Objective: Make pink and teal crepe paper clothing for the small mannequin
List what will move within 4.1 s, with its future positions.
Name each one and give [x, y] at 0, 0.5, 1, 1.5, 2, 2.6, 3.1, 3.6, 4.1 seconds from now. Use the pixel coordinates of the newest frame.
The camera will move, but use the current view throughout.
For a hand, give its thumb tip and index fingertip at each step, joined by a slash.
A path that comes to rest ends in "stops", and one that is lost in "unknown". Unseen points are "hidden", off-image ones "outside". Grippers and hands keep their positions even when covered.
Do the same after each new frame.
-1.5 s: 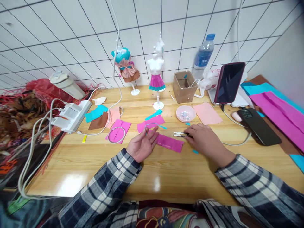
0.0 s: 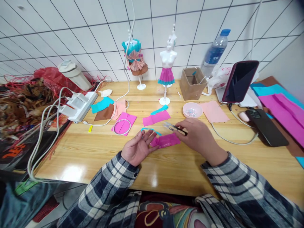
black-handled thread snips: [176, 129] [173, 137] [177, 138] [193, 132] [193, 132] [193, 132] [193, 132] [193, 132] [191, 131]
narrow teal crepe paper strip: [152, 130] [141, 131] [145, 129] [131, 129] [146, 132] [146, 133] [145, 133] [143, 132] [137, 131]
magenta crepe paper strip: [166, 141] [166, 141] [166, 141] [156, 140] [158, 137] [160, 137] [160, 139] [160, 140] [164, 138]
left hand: [143, 133]/[143, 133] [131, 135]/[131, 136] [136, 133]/[137, 131] [132, 134]/[129, 132] [151, 145]/[146, 134] [150, 142]/[145, 134] unknown
right hand: [174, 132]/[176, 130] [175, 139]/[174, 139] [180, 137]/[179, 137] [174, 147]/[166, 141] [170, 151]/[162, 146] [170, 151]/[162, 146] [171, 151]/[163, 146] [177, 146]/[169, 141] [192, 135]/[188, 128]

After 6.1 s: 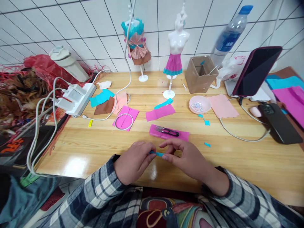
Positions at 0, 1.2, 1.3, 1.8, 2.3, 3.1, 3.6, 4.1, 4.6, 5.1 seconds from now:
narrow teal crepe paper strip: [158, 154] [155, 135] [154, 135] [148, 133] [152, 134] [151, 136] [151, 137] stops
left hand: [155, 154]/[155, 156] [144, 127]/[144, 129] [145, 126]/[145, 126] [148, 128]/[147, 127] [150, 128]/[146, 129] [150, 130]/[147, 129] [150, 135]/[149, 135] [150, 138]/[151, 135] [149, 139]/[149, 139] [148, 135]/[147, 135]
right hand: [163, 157]/[159, 146] [156, 136]/[157, 137] [155, 135]/[156, 136] [148, 135]/[150, 132] [152, 135]/[155, 133] [152, 137]/[155, 136] [150, 139]/[152, 134] [152, 140]/[150, 134] [153, 140]/[154, 140] [154, 139]/[155, 141]

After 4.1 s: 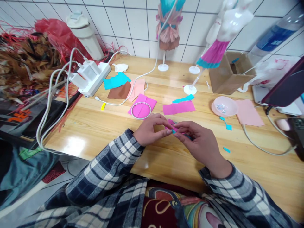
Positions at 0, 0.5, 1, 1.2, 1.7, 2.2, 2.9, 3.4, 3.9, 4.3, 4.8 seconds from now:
narrow teal crepe paper strip: [174, 132] [172, 132] [170, 132] [169, 131] [168, 131] [167, 131] [169, 132] [170, 134] [168, 148] [200, 150] [216, 167]
left hand: [173, 132]/[173, 129] [171, 133]/[168, 132] [167, 128]/[165, 128] [168, 125]/[165, 123] [168, 126]/[166, 124] [168, 127]/[166, 124] [168, 128]/[166, 124] [169, 130]/[172, 131] [168, 131]/[170, 132] [166, 136]/[169, 132] [200, 168]/[200, 159]
right hand: [175, 134]/[173, 127] [174, 135]/[173, 135] [171, 133]/[172, 136] [171, 132]/[171, 135] [170, 130]/[170, 134] [170, 131]/[171, 135] [172, 133]/[174, 137] [172, 135]/[172, 137] [173, 151]/[167, 149] [203, 149]/[194, 141] [207, 168]/[198, 161]

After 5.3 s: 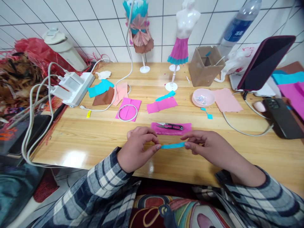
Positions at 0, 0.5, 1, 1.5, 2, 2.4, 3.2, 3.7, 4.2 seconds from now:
narrow teal crepe paper strip: [173, 146] [174, 148] [170, 142] [168, 136] stops
left hand: [160, 145]/[159, 146] [163, 149]/[165, 137] [157, 142]/[156, 142] [157, 135]/[152, 135] [158, 134]/[151, 134] stops
right hand: [184, 144]/[180, 141] [183, 147]/[180, 148] [182, 139]/[182, 138] [179, 135]/[182, 132] [181, 135]/[185, 132] stops

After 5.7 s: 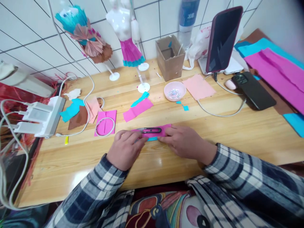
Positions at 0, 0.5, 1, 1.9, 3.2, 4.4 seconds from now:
narrow teal crepe paper strip: [152, 139] [150, 134] [146, 125] [142, 123] [138, 124] [139, 116]
magenta crepe paper strip: [153, 132] [150, 130] [150, 129] [148, 129] [146, 133] [147, 124]
left hand: [140, 143]/[147, 139] [142, 136]/[146, 136] [137, 129]/[137, 129] [134, 127]/[134, 127] [141, 126]/[139, 126] [126, 113]/[129, 115]
right hand: [167, 142]/[159, 139] [159, 135]/[157, 132] [157, 125]/[157, 126] [160, 122]/[159, 124] [149, 127]/[150, 130] [155, 120]/[155, 122]

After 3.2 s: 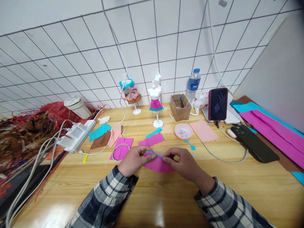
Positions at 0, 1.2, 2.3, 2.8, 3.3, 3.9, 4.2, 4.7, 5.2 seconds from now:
narrow teal crepe paper strip: [155, 154] [155, 147] [156, 147] [157, 147] [158, 145] stops
magenta crepe paper strip: [157, 164] [158, 155] [159, 153] [159, 152] [160, 147] [160, 151] [160, 151] [158, 148] [158, 151]
left hand: [157, 157]/[155, 156] [146, 143]/[147, 144] [147, 145]/[147, 145] [147, 146]/[147, 146] [146, 146]/[146, 145] stops
right hand: [163, 159]/[164, 161] [168, 154]/[167, 154] [168, 153]/[168, 154] [171, 151]/[170, 152] [173, 149]/[171, 148] [172, 148]/[171, 149] [172, 148]/[171, 149] [173, 147]/[172, 147] [170, 149]/[170, 150]

